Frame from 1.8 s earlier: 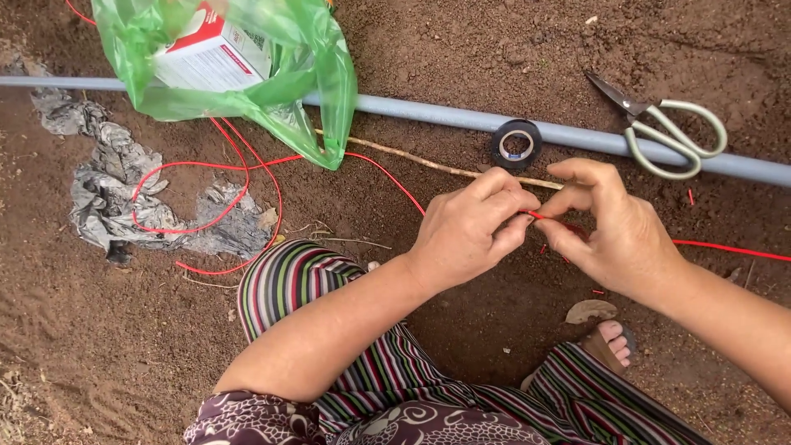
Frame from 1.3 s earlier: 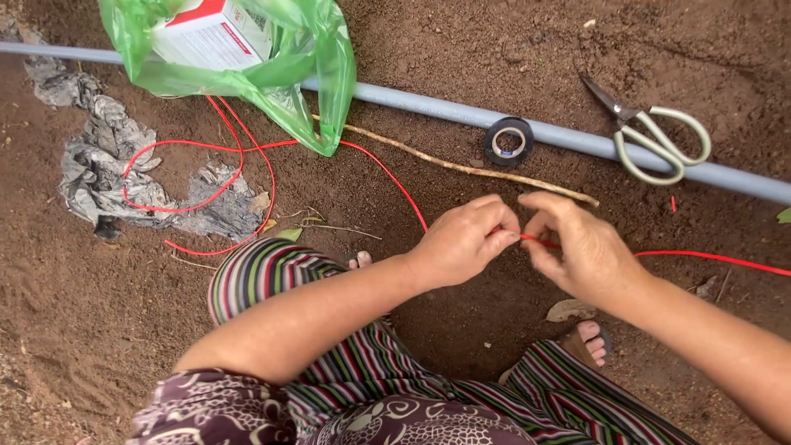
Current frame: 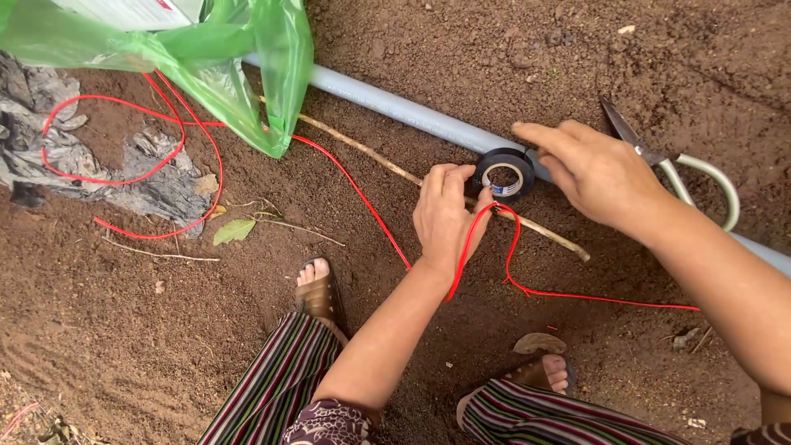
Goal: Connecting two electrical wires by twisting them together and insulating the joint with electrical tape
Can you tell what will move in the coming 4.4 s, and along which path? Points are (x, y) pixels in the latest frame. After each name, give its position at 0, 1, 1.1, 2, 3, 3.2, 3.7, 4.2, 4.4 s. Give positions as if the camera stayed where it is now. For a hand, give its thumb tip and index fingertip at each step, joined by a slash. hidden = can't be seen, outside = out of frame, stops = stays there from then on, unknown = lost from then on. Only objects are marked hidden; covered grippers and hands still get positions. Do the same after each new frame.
black electrical tape roll: (504, 176) (690, 209) (698, 212) (536, 171) (537, 202) (546, 223) (520, 230) (531, 269) (528, 246)
red electrical wire: (494, 205) (549, 221) (548, 226) (497, 204) (444, 219) (462, 219) (533, 266) (510, 285) (526, 285)
left hand: (484, 192)/(469, 169) (561, 163)/(576, 138) (569, 154)/(587, 127) (519, 140)/(524, 112) (441, 224)/(447, 213) (461, 224)/(464, 214) (526, 274)/(532, 216) (510, 295)/(560, 233) (528, 291)/(560, 234)
right hand: (545, 153)/(521, 126) (637, 181)/(635, 180) (657, 173)/(653, 182) (616, 181)/(608, 180) (600, 194)/(618, 195) (589, 212)/(606, 210) (577, 249)/(561, 231) (586, 268)/(571, 248) (585, 248)/(564, 237)

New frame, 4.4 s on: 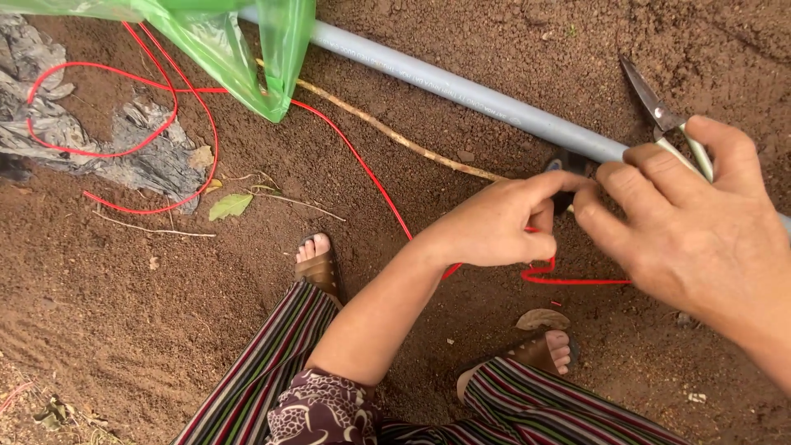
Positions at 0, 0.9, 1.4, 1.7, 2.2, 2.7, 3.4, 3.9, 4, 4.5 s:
black electrical tape roll: (564, 171) (563, 188) (556, 189) (550, 187) (545, 188) (531, 189) (522, 192) stops
red electrical wire: (541, 237) (546, 198) (544, 201) (542, 202) (546, 217) (540, 236) (520, 233) (520, 235) (521, 235) (526, 251)
left hand: (543, 244)/(581, 183) (540, 205)/(565, 166) (536, 208)/(567, 170) (532, 209)/(567, 169) (539, 224)/(536, 211) (537, 246)/(529, 239) (517, 242)/(511, 234) (514, 242)/(509, 234) (516, 244)/(511, 233) (522, 260)/(515, 253)
right hand: (612, 194)/(589, 181) (628, 214)/(637, 165) (596, 205)/(589, 173) (579, 209)/(572, 188) (577, 203)/(575, 182) (563, 240)/(545, 205) (521, 265)/(519, 213) (533, 252)/(531, 213) (531, 252)/(530, 214) (542, 254)/(539, 214)

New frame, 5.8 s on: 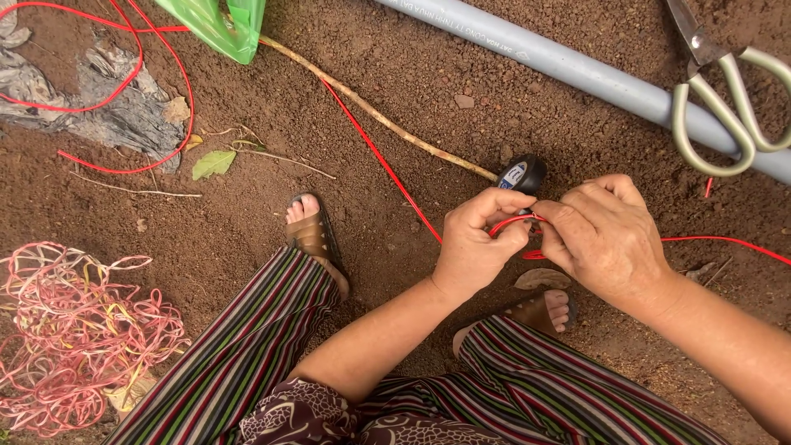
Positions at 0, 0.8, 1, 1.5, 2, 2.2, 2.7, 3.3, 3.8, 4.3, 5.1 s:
black electrical tape roll: (522, 177) (522, 174) (521, 176) (530, 191) (534, 192) (538, 190) (532, 184) (561, 169) (685, 211) outside (778, 250)
red electrical wire: (526, 218) (527, 208) (527, 211) (534, 213) (536, 215) (541, 215) (536, 223) (528, 215) (605, 212) outside outside
left hand: (520, 230)/(529, 205) (515, 219)/(532, 185) (516, 219)/(529, 176) (522, 216)/(531, 203) (528, 212)/(538, 206) (530, 216)/(543, 209) (529, 221)/(522, 220) (526, 217)/(529, 190) (603, 192)/(628, 179) outside outside
right hand: (545, 215)/(543, 204) (539, 215)/(542, 206) (540, 213)/(539, 206) (541, 212)/(548, 212) (547, 207)/(555, 217) (565, 209)/(567, 214) (560, 217)/(555, 184) (549, 209)/(554, 195) (631, 239)/(689, 222) (717, 296)/outside (731, 284)/outside

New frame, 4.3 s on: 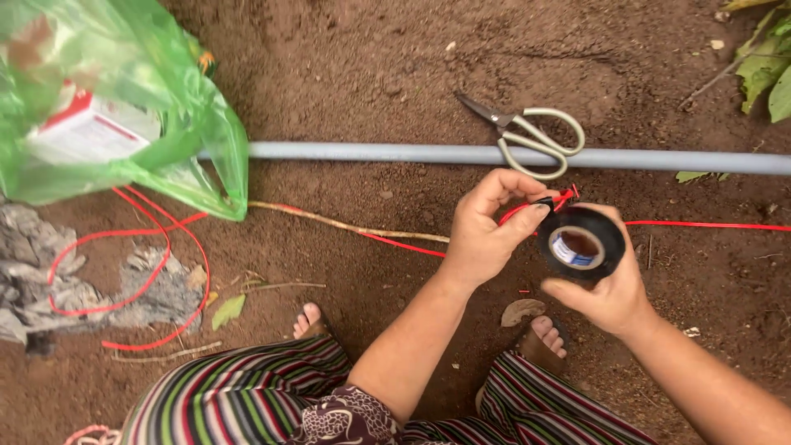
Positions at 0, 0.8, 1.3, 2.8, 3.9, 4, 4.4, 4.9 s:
black electrical tape roll: (580, 245) (558, 242) (548, 265) (479, 144) (467, 151) (466, 151) stops
scissors with pale green handles: (514, 129) (514, 129) (514, 129) (632, 130) (553, 167) stops
red electrical wire: (545, 204) (575, 195) (554, 188) (497, 118) (495, 110) (493, 109) (486, 107) (480, 104)
left hand: (542, 214)/(540, 196) (566, 206)/(558, 191) (550, 197)/(533, 185) (487, 124)/(485, 118) (492, 115)/(492, 104) (491, 115)/(492, 104) (484, 113)/(483, 105) (480, 109)/(478, 98)
right hand: (552, 284)/(570, 221) (553, 273)/(584, 207) (539, 265)/(541, 223) (613, 189)/(650, 105) (551, 195)/(575, 132) (551, 196)/(574, 133) (553, 196)/(574, 145) (556, 196)/(579, 148)

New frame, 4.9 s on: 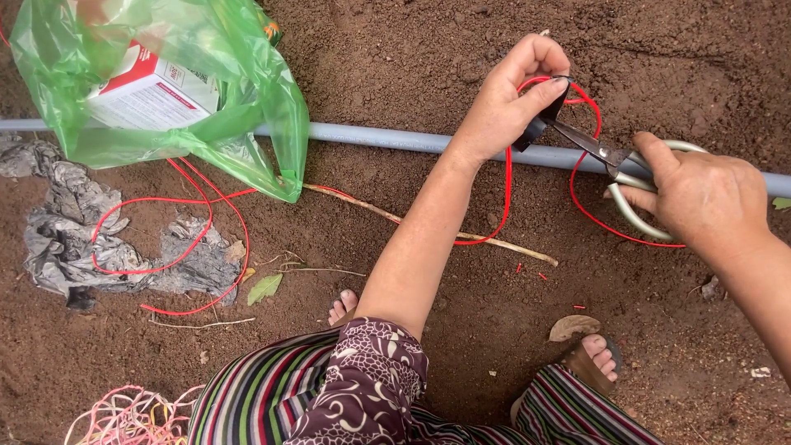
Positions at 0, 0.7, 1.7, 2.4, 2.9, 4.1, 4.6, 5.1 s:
black electrical tape roll: (529, 131) (542, 137) (546, 126) (552, 124) stops
scissors with pale green handles: (618, 163) (620, 223) (669, 164) (705, 113) stops
red electrical wire: (562, 79) (552, 65) (539, 77) (618, 130) (627, 144) (619, 176) stops
strip of black tape: hidden hidden hidden (607, 160) (613, 175) (622, 190) (613, 191) (623, 193)
left hand: (560, 86)/(562, 72) (551, 70)/(554, 50) (534, 79)/(534, 63) (615, 133)/(618, 107) (621, 148)/(624, 128) (607, 187)/(632, 167) (609, 185)/(618, 169) (610, 190)/(627, 164)
right hand: (620, 192)/(655, 142) (614, 236)/(646, 168) (660, 152)/(659, 112) (624, 165)/(623, 151) (625, 184)/(633, 180) (636, 187)/(631, 192) (628, 205)/(625, 199) (632, 188)/(639, 189)

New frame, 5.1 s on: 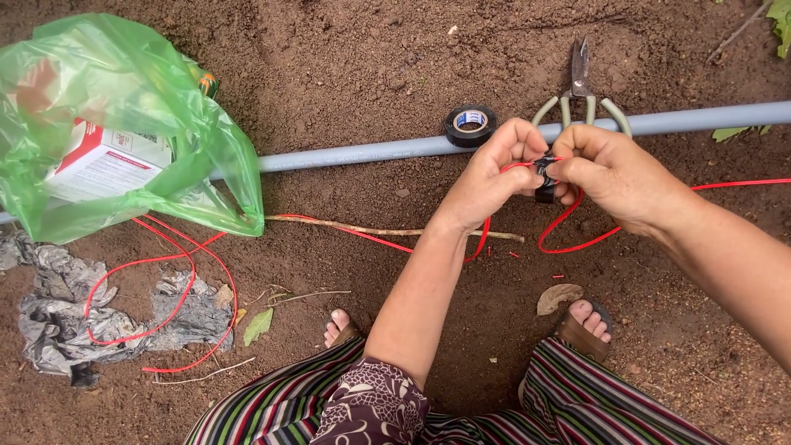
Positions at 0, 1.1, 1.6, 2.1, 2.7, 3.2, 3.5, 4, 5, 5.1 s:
red electrical wire: (540, 162) (552, 163) (555, 164) (557, 172) (559, 176) (557, 169) (570, 174) (572, 171) (582, 187) (583, 190)
strip of black tape: (545, 178) (551, 180) (556, 178) (555, 183) (548, 190) (558, 201) (571, 208) (573, 200) (580, 179) (578, 181)
left hand: (532, 178)/(539, 152) (540, 173)/(545, 164) (544, 170)/(547, 165) (547, 179)/(551, 174) (545, 176)/(555, 173) (555, 175)/(560, 166) (566, 181)/(572, 176) (569, 179)/(575, 170) (566, 200)/(583, 187) (570, 205)/(584, 194)
right hand: (555, 171)/(561, 171) (589, 185)/(602, 165) (571, 187)/(581, 189) (575, 195)/(574, 192) (572, 221)/(565, 213) (588, 224)/(583, 194) (576, 207)/(573, 199) (575, 200)/(571, 193) (616, 176)/(586, 142) (606, 172)/(581, 143)

